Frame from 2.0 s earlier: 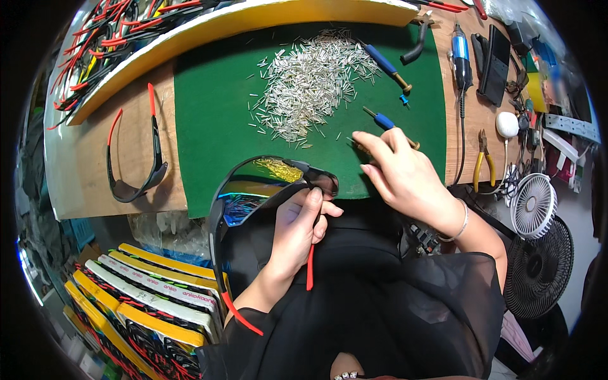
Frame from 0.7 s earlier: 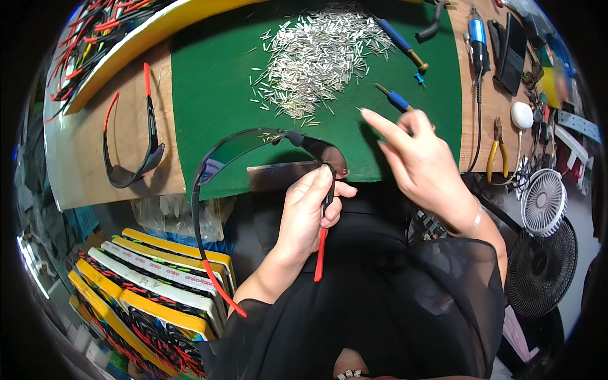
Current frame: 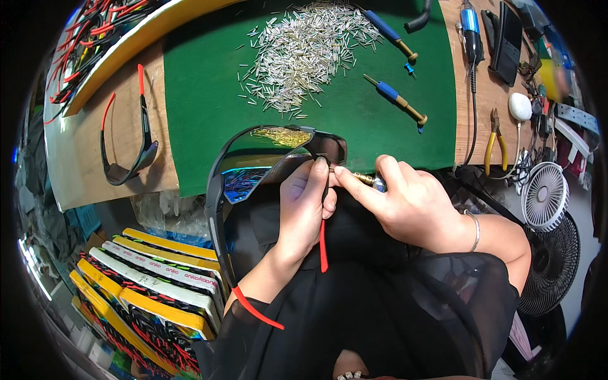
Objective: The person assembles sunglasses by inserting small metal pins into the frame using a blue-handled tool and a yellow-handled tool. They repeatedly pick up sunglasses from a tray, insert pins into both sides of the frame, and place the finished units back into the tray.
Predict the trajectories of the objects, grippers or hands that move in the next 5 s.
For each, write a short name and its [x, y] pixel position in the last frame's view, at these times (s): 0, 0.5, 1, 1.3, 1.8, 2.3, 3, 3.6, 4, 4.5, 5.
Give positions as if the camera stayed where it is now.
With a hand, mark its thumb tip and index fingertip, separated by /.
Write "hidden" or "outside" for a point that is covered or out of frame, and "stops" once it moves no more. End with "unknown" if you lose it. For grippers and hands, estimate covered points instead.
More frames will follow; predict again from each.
black sunglasses with red temple tips: [275, 157] [278, 157] [277, 150] [277, 143] [279, 144] [275, 141] [333, 147] [287, 153] [282, 183] [147, 186] [136, 170]
black sunglasses with red temple tips: [130, 169] [130, 169] [130, 169] [130, 169] [130, 169] [130, 169] [130, 169] [130, 169] [130, 169] [130, 169] [140, 159]
green corded pin tool with brass tip: [378, 182] [377, 178] [378, 174] [376, 173] [369, 171] [360, 172] [438, 84] [461, 110] stops
left hand: [320, 159]/[337, 173] [322, 157]/[337, 173] [322, 159]/[339, 171] [322, 158]/[339, 170] [321, 157]/[338, 177] [319, 158]/[335, 179] [340, 164]/[353, 168] [342, 186]/[344, 157] [266, 164]/[254, 127] [113, 176]/[120, 167] [113, 172]/[126, 163]
right hand: [378, 190]/[351, 170] [379, 185]/[351, 166] [375, 184]/[350, 164] [372, 183]/[350, 160] [368, 181]/[344, 159] [361, 181]/[338, 159] [431, 96]/[441, 70] [356, 158]/[349, 143] [313, 189]/[322, 197] [314, 159]/[310, 147] [157, 190]/[143, 168]

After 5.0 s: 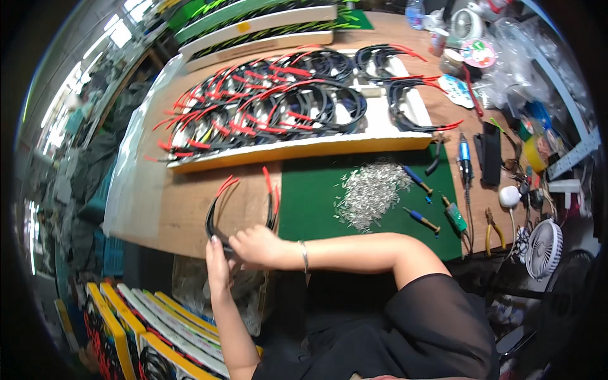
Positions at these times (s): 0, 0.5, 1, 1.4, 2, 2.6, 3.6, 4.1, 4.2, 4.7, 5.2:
black sunglasses with red temple tips: [237, 243] [322, 162] [384, 107] [379, 104] [381, 112] stops
black sunglasses with red temple tips: [239, 237] [324, 157] [388, 103] [382, 100] [386, 108] stops
black sunglasses with red temple tips: [338, 64] [338, 64] [338, 64] [338, 64] [341, 64] [346, 33] [258, 239] [243, 235] [245, 233] [240, 233] [276, 259]
black sunglasses with red temple tips: [331, 63] [331, 63] [331, 63] [331, 63] [334, 63] [344, 40] [290, 247] [271, 250] [271, 249] [261, 243] [256, 236]
left hand: [211, 236]/[221, 236] [245, 241]/[244, 233] [305, 210]/[304, 202] [296, 219]/[296, 212] [296, 220]/[295, 217] [293, 225]/[295, 222] [268, 238]/[273, 236] [244, 228]/[232, 228] [249, 229]/[235, 226] [250, 227]/[225, 226] [256, 237]/[234, 230]
right hand: [245, 265]/[242, 245] [337, 181]/[341, 178] [377, 105]/[378, 102] [371, 119]/[376, 111] [356, 68]/[359, 71] [345, 49]/[345, 55] [313, 210]/[303, 239] [310, 226]/[312, 223] [301, 226]/[301, 222] [282, 237]/[288, 232] [341, 240]/[336, 234]

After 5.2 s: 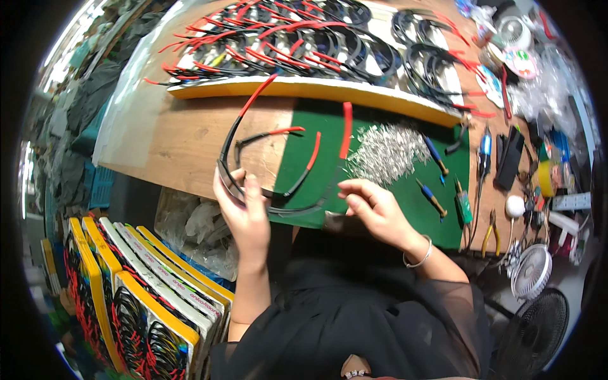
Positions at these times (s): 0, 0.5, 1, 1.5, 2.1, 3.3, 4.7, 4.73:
black sunglasses with red temple tips: [271, 204] [362, 235] [387, 268] [401, 249] [355, 210] [356, 222] stops
blue-handled screwdriver tool: [430, 198] [430, 198] [430, 198] [430, 198] [428, 193] [407, 240] stops
left hand: [253, 177]/[229, 165] [360, 227]/[315, 182] [348, 230]/[362, 235] [383, 274]/[389, 267] [382, 242]/[389, 250] [382, 240]/[388, 253] stops
right hand: [348, 197]/[342, 189] [415, 203]/[409, 207] [425, 216]/[417, 217] [412, 243]/[411, 229] [426, 198]/[434, 194] [408, 241]/[408, 239] [402, 238]/[403, 245] [403, 239]/[404, 243]

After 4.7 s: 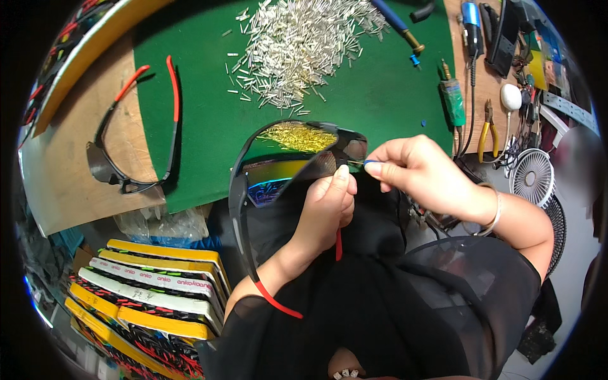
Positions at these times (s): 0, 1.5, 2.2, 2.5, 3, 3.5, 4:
black sunglasses with red temple tips: [295, 157] [251, 167] [119, 237] [114, 218] [95, 200] stops
black sunglasses with red temple tips: [112, 173] [112, 173] [112, 173] [138, 189] [270, 239] [333, 297] [352, 258]
blue-handled screwdriver tool: [374, 164] [467, 112] [272, 143] [177, 174] [376, 218] [399, 224] [429, 139]
left hand: [342, 168]/[351, 191] [220, 150]/[216, 139] [99, 243]/[94, 235] [96, 224]/[96, 219] [93, 200]/[90, 185] [249, 222]/[292, 231] [212, 216]/[243, 222]
right hand: [373, 170]/[375, 171] [449, 119]/[469, 104] [391, 76]/[406, 46] [189, 179]/[175, 168] [366, 203]/[355, 211] [393, 218]/[388, 217] [408, 142]/[398, 143]

